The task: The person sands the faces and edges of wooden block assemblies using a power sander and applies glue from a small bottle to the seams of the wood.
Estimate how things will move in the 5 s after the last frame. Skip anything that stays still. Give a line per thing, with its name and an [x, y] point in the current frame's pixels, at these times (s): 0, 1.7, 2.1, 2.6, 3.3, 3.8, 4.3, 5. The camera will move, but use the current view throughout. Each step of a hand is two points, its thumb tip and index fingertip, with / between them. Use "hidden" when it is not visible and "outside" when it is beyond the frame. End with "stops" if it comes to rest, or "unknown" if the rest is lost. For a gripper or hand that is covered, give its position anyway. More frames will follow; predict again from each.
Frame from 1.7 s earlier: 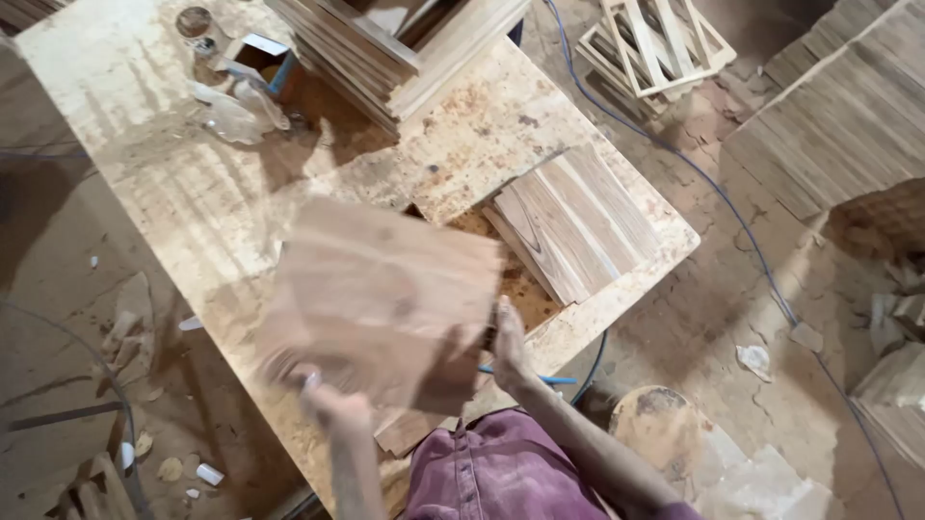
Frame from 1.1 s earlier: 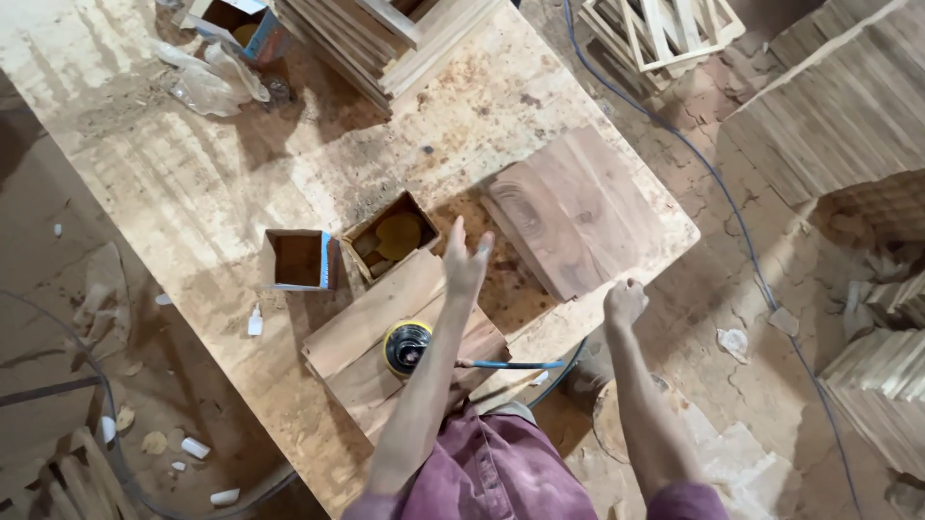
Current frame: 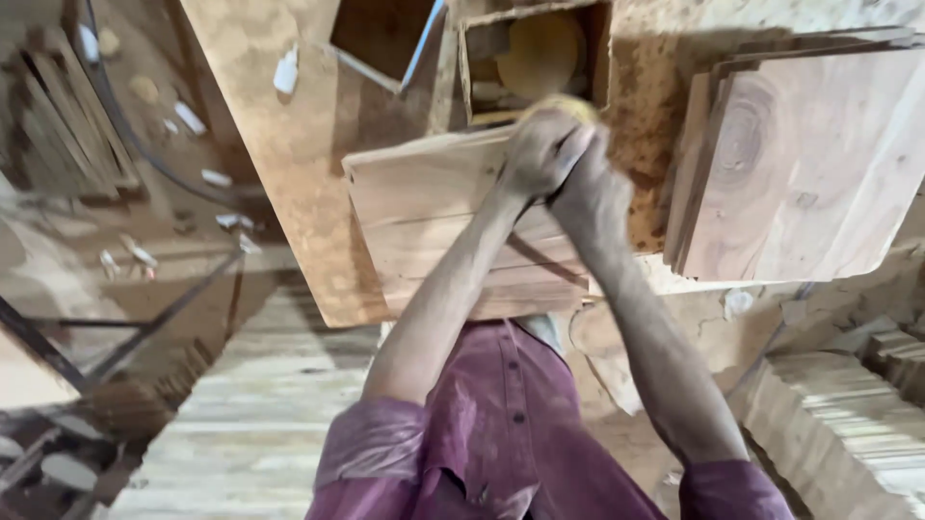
yellow and black power sander: [561, 133] [428, 249] [428, 247] [410, 215] [411, 210] [508, 177] [585, 105] [384, 48]
notched wooden panel with dark seams: [462, 224] [462, 224] [462, 224] [499, 210] [456, 166] stops
left hand: [587, 141]/[593, 138] [442, 232]/[450, 238] [454, 256]/[458, 251] [444, 247]/[450, 240] [431, 186]/[438, 193] [546, 152]/[557, 151] [620, 81]/[629, 75] [424, 4]/[441, 16]
right hand: [550, 183]/[588, 144] [550, 304]/[566, 275] [531, 269]/[514, 264] [530, 219]/[511, 214] [457, 280]/[496, 232] [501, 190]/[548, 155] [564, 104]/[628, 54] [405, 79]/outside

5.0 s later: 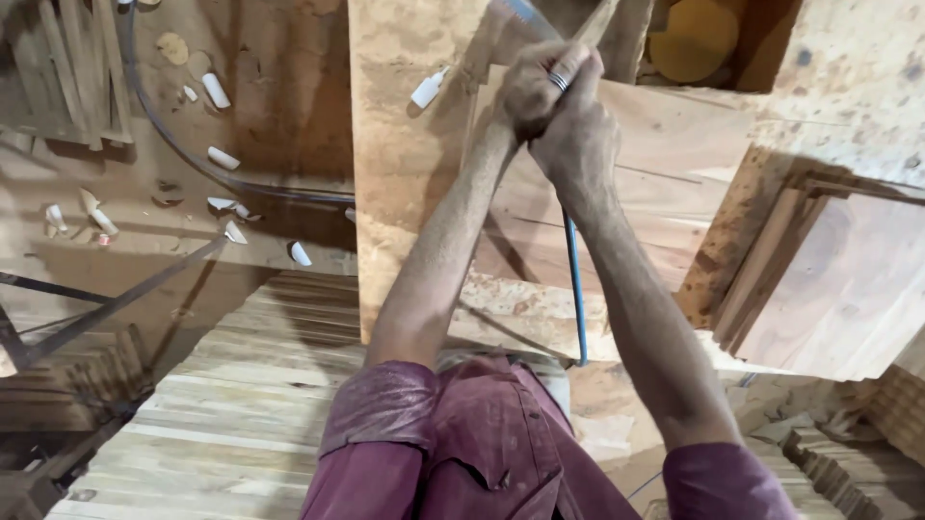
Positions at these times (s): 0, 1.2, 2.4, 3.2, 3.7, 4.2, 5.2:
yellow and black power sander: [552, 90] [692, 180] [576, 154] [549, 134] [559, 201] [652, 268] [550, 253]
left hand: [580, 62]/[582, 75] [735, 162]/[729, 173] [608, 148]/[605, 158] [548, 188]/[555, 197] [567, 201]/[567, 210] [687, 247]/[690, 241] [557, 247]/[567, 249]
right hand: [541, 119]/[594, 50] [669, 191]/[740, 168] [574, 178]/[633, 125] [539, 159]/[579, 112] [538, 234]/[576, 197] [627, 284]/[688, 256] [527, 281]/[557, 246]

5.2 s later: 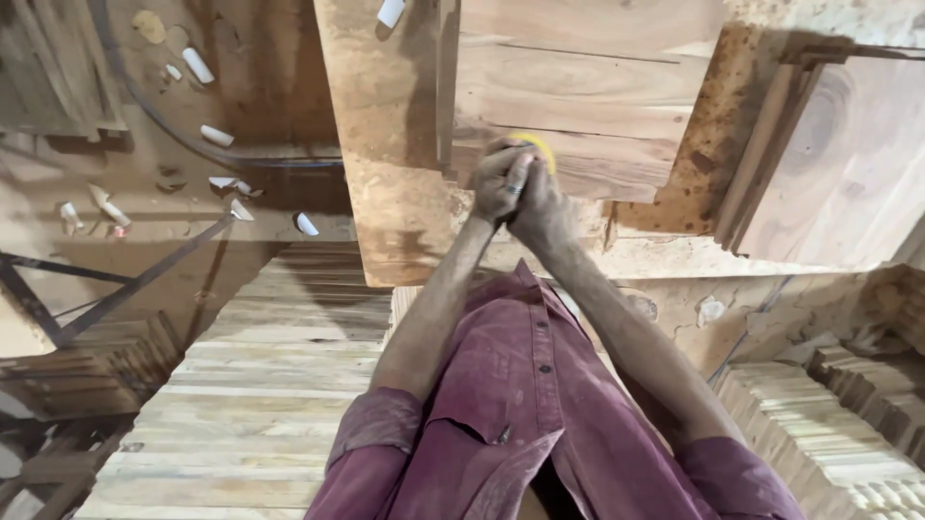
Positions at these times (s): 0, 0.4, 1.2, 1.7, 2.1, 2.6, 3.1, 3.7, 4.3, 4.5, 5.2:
yellow and black power sander: [523, 166] [482, 118] outside [442, 128] outside [529, 39] [679, 21] [684, 26] [682, 62] [675, 89] [664, 109]
small white glue bottle: [392, 10] [392, 10] [392, 10] [383, 11] [378, 12] [368, 2] [616, 114] [662, 127] [566, 102] [546, 85] outside
left hand: [527, 155]/[538, 157] [477, 106]/[488, 119] [428, 72]/[428, 67] [404, 16]/outside [384, 36]/[373, 5] [386, 12]/[363, 3] [611, 130]/[602, 109] [644, 146]/[646, 125] [560, 116]/[538, 102] [542, 98]/[519, 85] [617, 18]/[606, 5]
right hand: [506, 201]/[531, 159] [470, 159]/[486, 105] outside [427, 140]/[412, 111] [542, 8]/outside [514, 55]/[515, 40] [694, 8]/outside [695, 17]/[706, 2] [677, 65]/[689, 56] [665, 84]/[677, 78] [658, 102]/[669, 95]

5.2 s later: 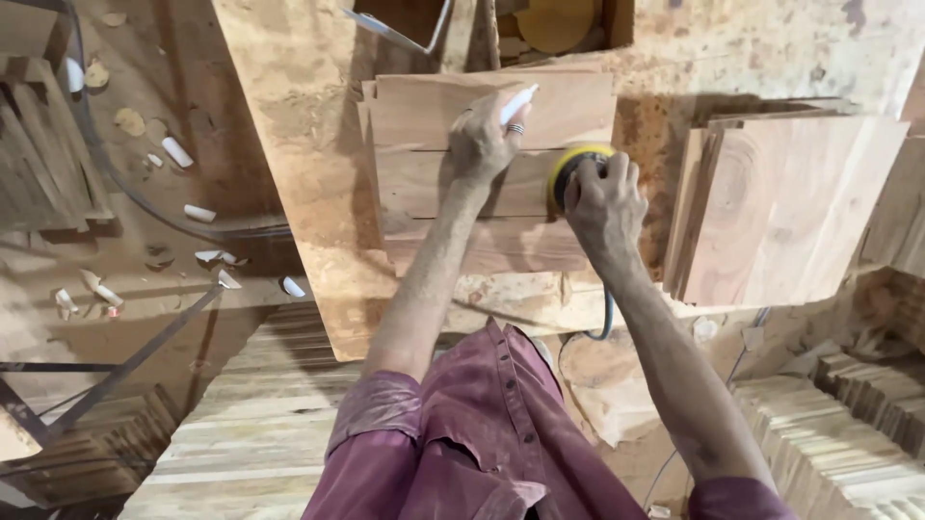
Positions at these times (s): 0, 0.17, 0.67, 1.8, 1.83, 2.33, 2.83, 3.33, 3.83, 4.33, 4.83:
yellow and black power sander: [584, 179] [586, 160] [564, 69] [420, 137] [414, 156] [580, 200] [422, 221] [558, 221] [510, 213] [617, 325] [638, 215]
notched wooden panel with dark seams: [491, 173] [491, 173] [491, 173] [491, 173] [491, 173] [491, 173] [491, 173] [491, 153] [486, 153] [500, 198] [510, 194]
small white glue bottle: [515, 105] [516, 108] [480, 122] [325, 192] [326, 188] [292, 150] [297, 140] stops
left hand: [525, 105]/[513, 95] [526, 107]/[511, 103] [495, 128]/[484, 118] [345, 184]/[334, 181] [340, 182]/[329, 179] [300, 148]/[293, 141] unknown
right hand: [578, 174]/[586, 167] [583, 154]/[594, 148] [575, 50]/[585, 38] [425, 133]/[420, 117] [415, 157]/[410, 143] [580, 197]/[592, 191] [422, 243]/[406, 214] [546, 242]/[572, 211] [502, 232]/[515, 201] [600, 340]/[659, 329] [638, 234]/[673, 203]

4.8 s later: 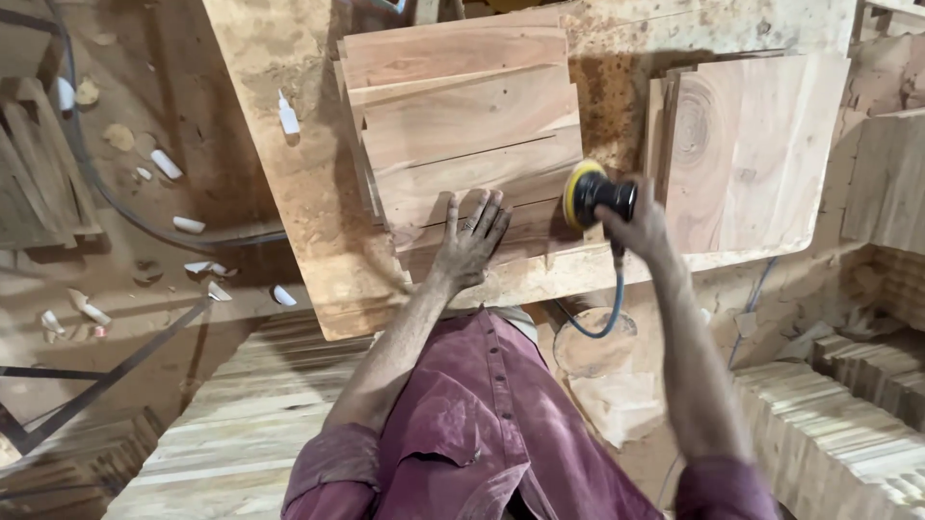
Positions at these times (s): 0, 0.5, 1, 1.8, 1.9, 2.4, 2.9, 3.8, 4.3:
yellow and black power sander: [596, 195] [478, 111] [388, 197] [555, 266] [578, 258] [606, 294] [612, 291] [513, 69] [386, 76]
notched wooden panel with dark seams: [477, 176] [473, 185] [486, 173] [473, 180] [478, 177] [467, 182] [466, 135] [414, 118] [414, 118]
left hand: [483, 260]/[507, 206] [495, 258]/[506, 214] [472, 294]/[474, 277] [426, 181]/[421, 135] [426, 181]/[419, 135] [486, 244]/[504, 213] [441, 51]/[448, 44] [534, 23]/[542, 41] [383, 31]/[407, 39]
right hand: [597, 212]/[626, 182] [478, 113]/[499, 67] [382, 208]/[356, 180] [550, 287]/[564, 270] [570, 285]/[593, 269] [592, 305]/[636, 299] [598, 306]/[641, 300] [510, 80]/[539, 39] [396, 98]/[406, 40]

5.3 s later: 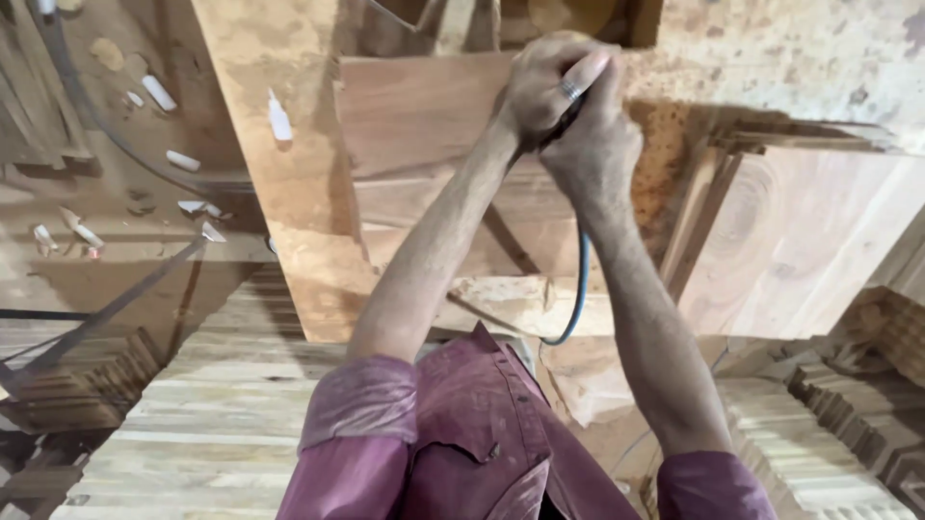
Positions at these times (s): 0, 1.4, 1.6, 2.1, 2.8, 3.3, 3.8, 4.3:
yellow and black power sander: [564, 101] [378, 156] [430, 172] [562, 134] [524, 179] [455, 196] [411, 209] [494, 204]
left hand: [600, 59]/[605, 64] [357, 129]/[386, 139] [420, 154]/[440, 159] [592, 127]/[599, 131] [550, 169]/[551, 172] [456, 178]/[467, 181] [404, 192]/[424, 196] [502, 204]/[516, 205]
right hand: [552, 124]/[605, 63] [372, 184]/[384, 132] [417, 203]/[439, 150] [545, 178]/[600, 130] [519, 207]/[563, 156] [450, 216]/[476, 168] [408, 223]/[421, 179] [488, 232]/[515, 194]

